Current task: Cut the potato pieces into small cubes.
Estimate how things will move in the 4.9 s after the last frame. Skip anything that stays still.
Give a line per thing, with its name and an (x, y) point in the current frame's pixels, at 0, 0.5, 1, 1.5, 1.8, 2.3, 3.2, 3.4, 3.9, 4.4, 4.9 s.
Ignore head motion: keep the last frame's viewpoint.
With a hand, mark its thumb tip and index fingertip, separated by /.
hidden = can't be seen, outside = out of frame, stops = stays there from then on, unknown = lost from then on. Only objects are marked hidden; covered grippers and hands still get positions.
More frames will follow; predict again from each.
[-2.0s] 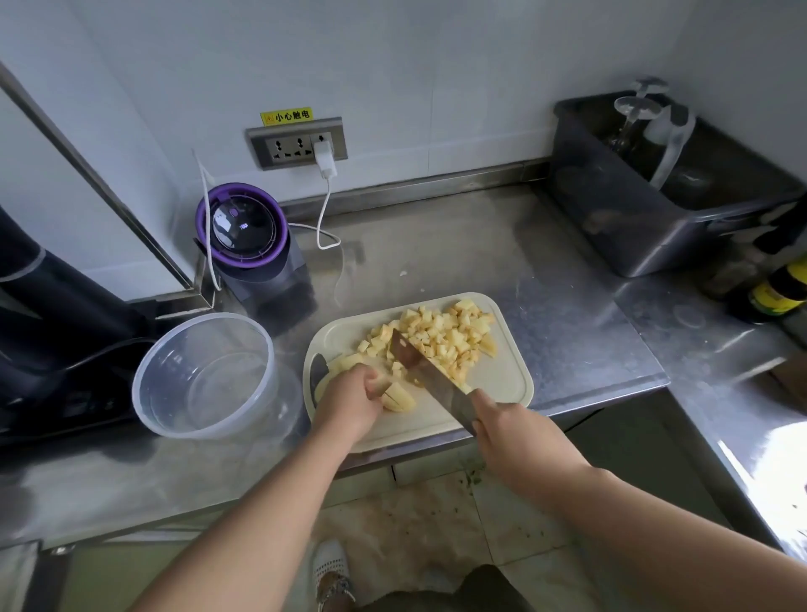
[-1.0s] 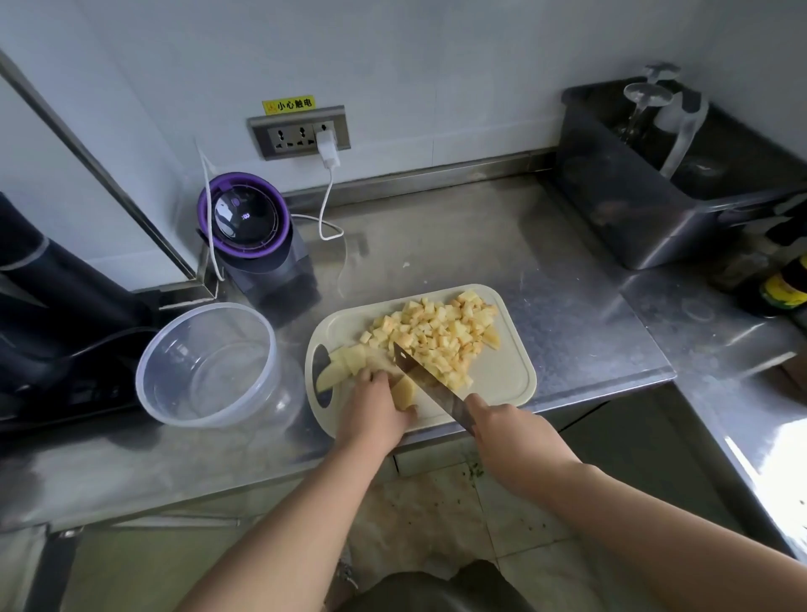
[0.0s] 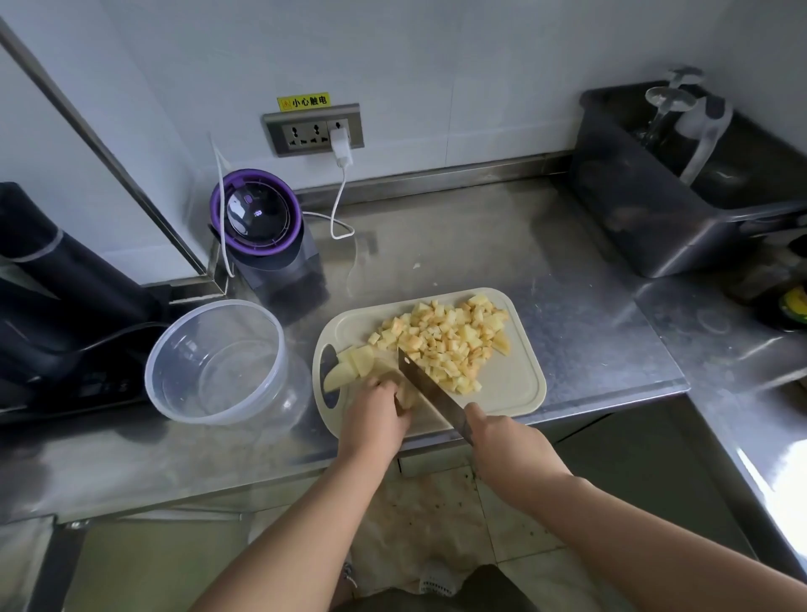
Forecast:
kitchen cleaver: (436, 395) (438, 395) (427, 403) (428, 404) (453, 391) (426, 408) (445, 385) (447, 383) (444, 386) (441, 382) (440, 381)
stack of potato slices: (351, 366) (351, 366) (351, 366) (351, 366) (351, 366) (353, 364) (371, 349) (372, 350) (375, 357) (377, 363) (375, 364)
left hand: (406, 399)/(398, 390) (409, 396)/(401, 381) (408, 401)/(396, 391) (402, 401)/(395, 394) (421, 392)/(410, 381) (339, 375)/(336, 350) (386, 351)/(359, 335) (383, 357)/(354, 341) (370, 357)/(349, 338) (374, 363)/(346, 352) (358, 361)/(359, 354)
right hand: (489, 435)/(472, 423) (497, 437)/(482, 427) (497, 451)/(470, 436) (492, 448)/(465, 431) (505, 435)/(496, 428) (484, 435)/(469, 429) (488, 410)/(488, 411) (491, 408)/(490, 412) (487, 409)/(486, 410) (485, 405)/(487, 410) (482, 405)/(486, 409)

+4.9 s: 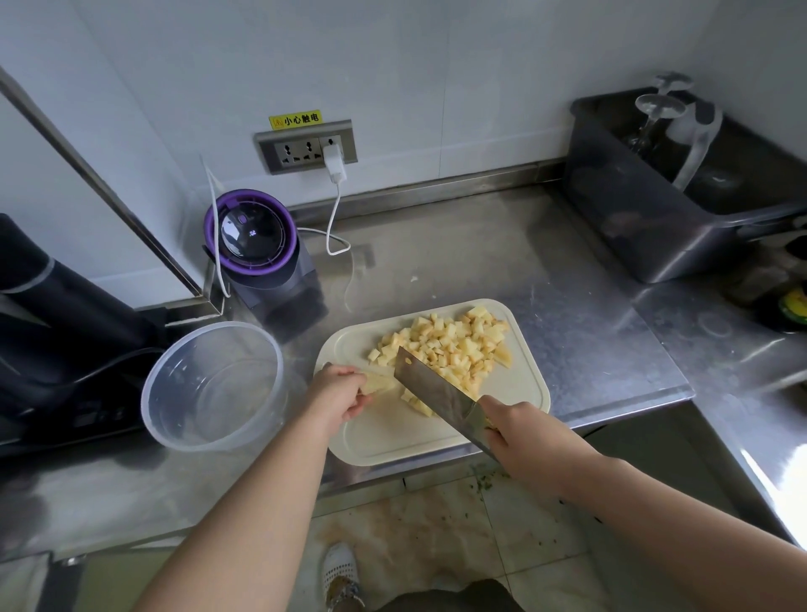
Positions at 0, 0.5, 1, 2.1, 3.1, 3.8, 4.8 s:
kitchen cleaver: (443, 399) (450, 395) (428, 408) (412, 410) (410, 399) (394, 403) (394, 400)
stack of potato slices: (376, 381) (382, 386) (375, 419) (386, 404) stops
left hand: (359, 379)/(359, 371) (380, 396)/(377, 372) (373, 429)/(365, 398) (383, 409)/(369, 389) (382, 403)/(374, 387) (381, 402)/(378, 402) (372, 406)/(374, 394)
right hand: (486, 422)/(491, 426) (493, 419)/(496, 424) (468, 429)/(467, 425) (476, 459)/(451, 438) (472, 447)/(446, 427) (451, 448)/(428, 426) (451, 453)/(426, 425)

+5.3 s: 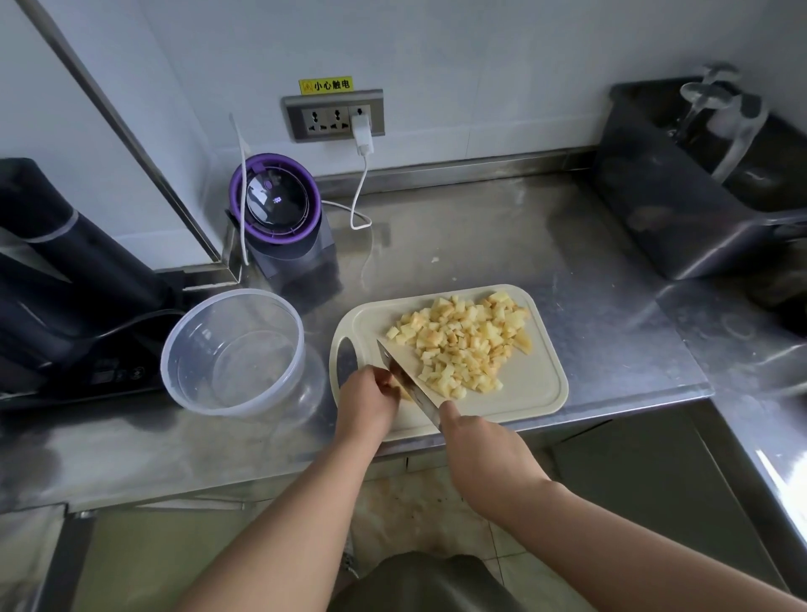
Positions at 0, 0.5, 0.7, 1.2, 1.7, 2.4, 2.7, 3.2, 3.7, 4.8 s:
kitchen cleaver: (412, 387) (406, 386) (405, 382) (438, 355) (427, 369) (399, 405) (397, 407) (419, 366) (461, 338) (415, 384)
stack of potato slices: (401, 389) (407, 387) (407, 387) (408, 386) (404, 397) (380, 408) (379, 407) (379, 400) (385, 369) (384, 411)
left hand: (387, 380)/(390, 380) (383, 383)/(378, 373) (385, 383)/(381, 373) (402, 392)/(390, 351) (396, 401)/(392, 392) (376, 404)/(370, 399) (373, 405)/(366, 400) (380, 396)/(368, 379) (381, 367)/(376, 360) (384, 415)/(383, 393)
right hand: (468, 442)/(444, 417) (458, 448)/(435, 402) (456, 440)/(434, 409) (482, 406)/(473, 393) (476, 414)/(465, 397) (469, 458)/(438, 430) (462, 458)/(435, 428) (468, 413)/(453, 402) (500, 378)/(498, 383) (460, 412)/(451, 394)

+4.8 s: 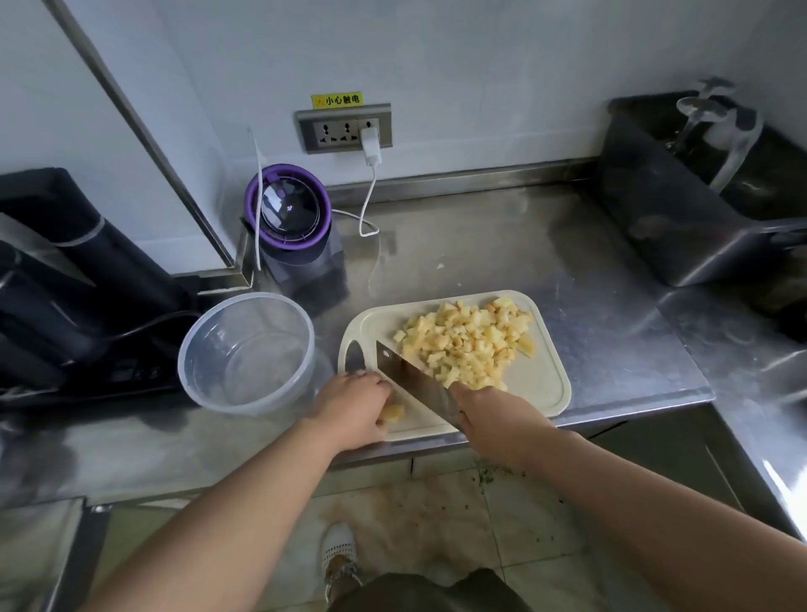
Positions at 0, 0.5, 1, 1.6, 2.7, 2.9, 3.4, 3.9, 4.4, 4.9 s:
kitchen cleaver: (421, 385) (437, 356) (428, 377) (419, 378) (411, 386) (410, 390) (409, 395) (455, 351) (571, 294) (564, 312)
stack of potato slices: (391, 411) (393, 402) (402, 381) (399, 385) (394, 391) (394, 392) (406, 380) (417, 368) hidden hidden
left hand: (391, 415)/(389, 394) (390, 404)/(386, 387) (392, 387)/(393, 372) (396, 390)/(395, 379) (394, 392)/(388, 381) (391, 393)/(389, 388) (386, 390)/(385, 388) (408, 372)/(402, 359) (413, 338)/(423, 338) (360, 365)/(368, 349)
right hand: (464, 412)/(455, 395) (482, 393)/(472, 386) (481, 422)/(459, 397) (483, 424)/(455, 402) (481, 433)/(452, 415) (477, 434)/(449, 419) (466, 443)/(444, 419) (521, 383)/(488, 353) (606, 341)/(598, 309) (573, 338)/(574, 323)

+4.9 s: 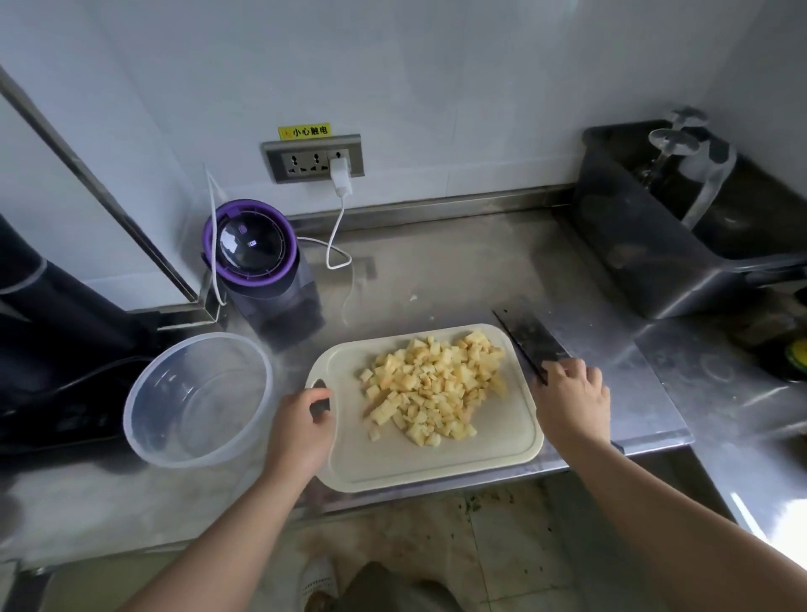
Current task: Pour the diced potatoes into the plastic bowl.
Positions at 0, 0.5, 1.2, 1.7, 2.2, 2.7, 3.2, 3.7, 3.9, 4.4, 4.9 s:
kitchen cleaver: (538, 347) (554, 355) stops
cream cutting board: (425, 406) (425, 409) (424, 353) (424, 318) (469, 308) (475, 298) (400, 305) (391, 307) (389, 303) (372, 285) (372, 287)
clear plastic bowl: (200, 401) (200, 401) (200, 401) (178, 418) (315, 387) (412, 392) stops
pile of diced potatoes: (431, 385) (434, 386) (440, 329) (446, 288) (494, 280) (498, 274) (414, 286) (403, 304) (400, 300) (382, 280) (377, 285)
left hand: (321, 409)/(331, 390) (313, 413)/(294, 395) (274, 349)/(278, 313) (224, 342)/(241, 331) (355, 398)/(367, 386) (463, 353)/(469, 333) (348, 338)/(350, 322) (312, 312)/(332, 309) (312, 306)/(325, 302) (296, 295)/(310, 287) (294, 299)/(305, 287)
right hand: (546, 377)/(548, 360) (522, 394)/(528, 403) (528, 388)/(530, 368) (540, 363)/(546, 338) (575, 365)/(592, 343) (562, 369)/(575, 341) (532, 337)/(514, 340) (478, 336)/(456, 318) (447, 331)/(446, 313) (423, 367)/(419, 347) (414, 260)/(419, 259)

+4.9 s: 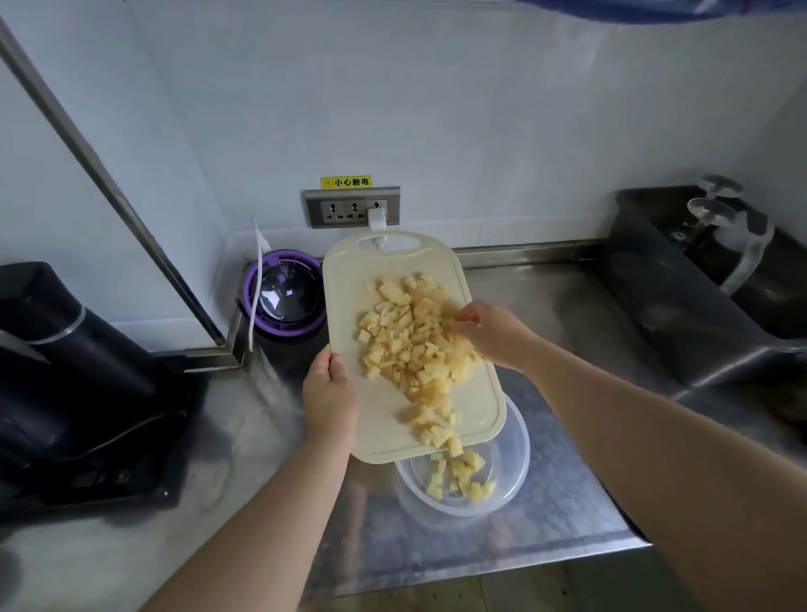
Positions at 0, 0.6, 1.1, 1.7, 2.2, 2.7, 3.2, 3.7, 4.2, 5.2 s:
left hand: (332, 355)/(341, 341) (330, 354)/(324, 330) (330, 355)/(327, 333) (331, 356)/(330, 338) (332, 353)/(329, 334) (332, 355)/(329, 336) (334, 358)/(333, 338) (333, 358)/(332, 335) (330, 359)/(330, 337) (336, 355)/(336, 333)
right hand: (455, 320)/(457, 317) (468, 415)/(462, 407) (422, 460)/(402, 441) (462, 370)/(452, 346) (468, 430)/(456, 412) (424, 407)/(426, 371) (440, 443)/(435, 417) (461, 291)/(453, 287) (461, 368)/(453, 355) (483, 335)/(468, 340)

